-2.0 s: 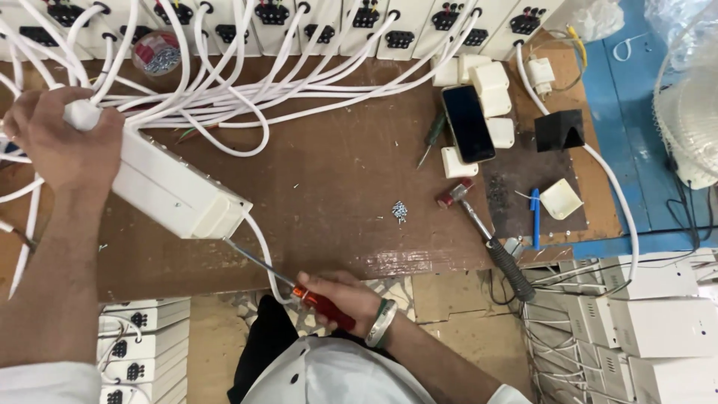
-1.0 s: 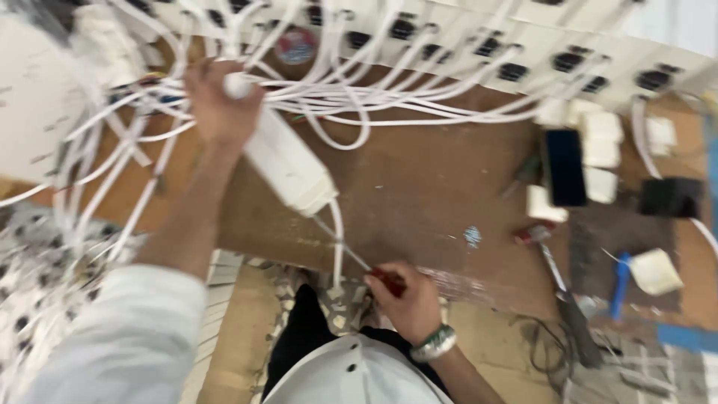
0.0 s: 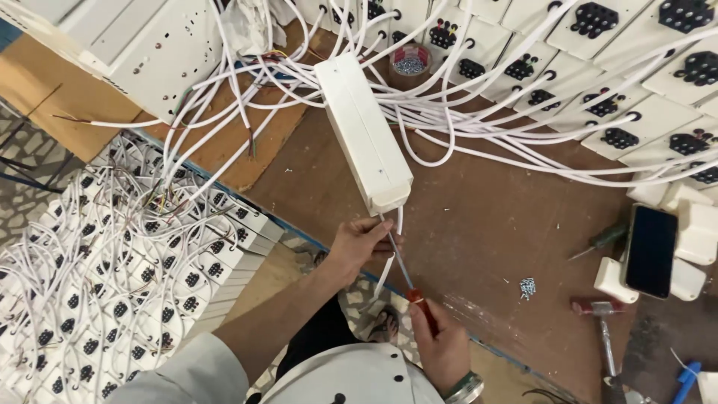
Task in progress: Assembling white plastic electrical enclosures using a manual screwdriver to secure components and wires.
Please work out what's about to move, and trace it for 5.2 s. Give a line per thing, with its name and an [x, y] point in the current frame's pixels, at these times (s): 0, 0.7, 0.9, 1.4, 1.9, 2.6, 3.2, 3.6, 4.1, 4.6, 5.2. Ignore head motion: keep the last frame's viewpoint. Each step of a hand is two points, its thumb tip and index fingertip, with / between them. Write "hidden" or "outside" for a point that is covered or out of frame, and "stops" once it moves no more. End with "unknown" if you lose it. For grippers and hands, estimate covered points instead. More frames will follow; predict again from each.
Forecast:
left hand: [387, 222]/[395, 231] [382, 217]/[389, 215] [382, 221]/[386, 210] [387, 228]/[391, 226] [383, 224]/[387, 221] [382, 222]/[389, 216] stops
right hand: [417, 310]/[412, 315] [414, 305]/[417, 294] [416, 303]/[429, 284] [422, 305]/[421, 289] [437, 309]/[420, 300] [427, 298]/[432, 287] [422, 300]/[422, 284] [413, 303]/[421, 278] [414, 304]/[422, 280] [417, 301]/[419, 281] [421, 301]/[422, 278]

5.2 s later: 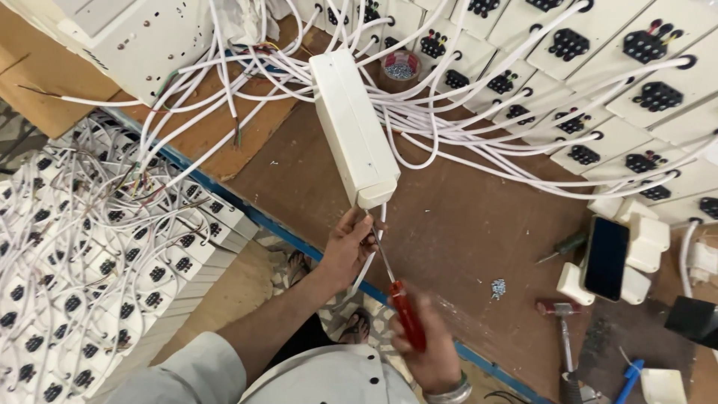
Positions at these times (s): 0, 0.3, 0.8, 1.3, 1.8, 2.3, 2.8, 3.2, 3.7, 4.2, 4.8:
red-handled screwdriver: [394, 281] [394, 276] [393, 278] [391, 282] [396, 281] [393, 289] [403, 298] [409, 308] [438, 332] [459, 353] [470, 366]
small silver screw: hidden hidden hidden hidden [370, 217] [366, 222] [315, 189] [279, 165] [284, 169] stops
left hand: [369, 219]/[376, 211] [369, 222]/[375, 214] [372, 224]/[377, 212] [368, 221]/[373, 210] [370, 221]/[374, 215] [360, 218]/[371, 223] [340, 205]/[340, 201] [284, 178]/[276, 169] [419, 244]/[425, 229] [452, 229]/[453, 229] [515, 281]/[521, 284]
right hand: [405, 301]/[406, 278] [402, 300]/[407, 280] [395, 307]/[404, 287] [401, 304]/[405, 281] [396, 312]/[406, 287] [396, 326]/[403, 301] [405, 329]/[412, 305] [413, 340]/[422, 316] [437, 362]/[438, 353] [455, 384]/[457, 375] [461, 397]/[466, 391]

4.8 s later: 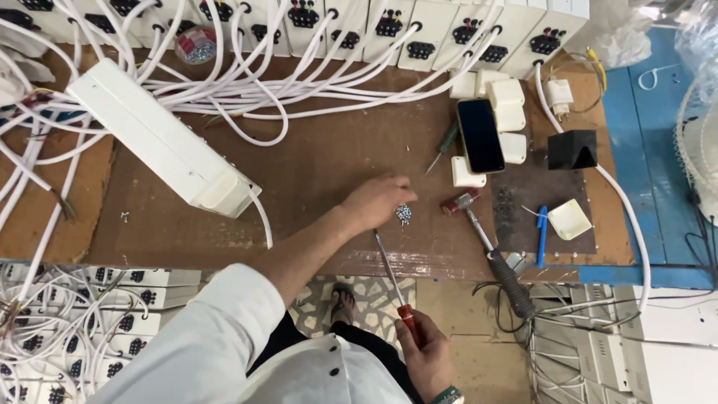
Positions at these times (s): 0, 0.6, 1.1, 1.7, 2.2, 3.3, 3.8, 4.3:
red-handled screwdriver: [398, 292] [400, 291] [360, 280] [329, 282] [320, 280] [314, 266] [315, 263] [324, 250]
small silver screw: hidden [399, 211] [320, 221] [279, 229] [272, 231] [253, 213] [258, 209] hidden
left hand: [398, 196]/[406, 195] [396, 208]/[388, 202] [300, 223]/[310, 220] [268, 226]/[279, 223] [264, 226]/[275, 226] [245, 220]/[251, 204] [253, 224]/[256, 203] [266, 223]/[266, 204]
right hand: [399, 324]/[405, 314] [400, 320]/[407, 310] [370, 312]/[374, 296] [344, 314]/[346, 299] [334, 305]/[342, 282] [328, 289]/[328, 281] [329, 288]/[329, 280] [335, 276]/[338, 264]

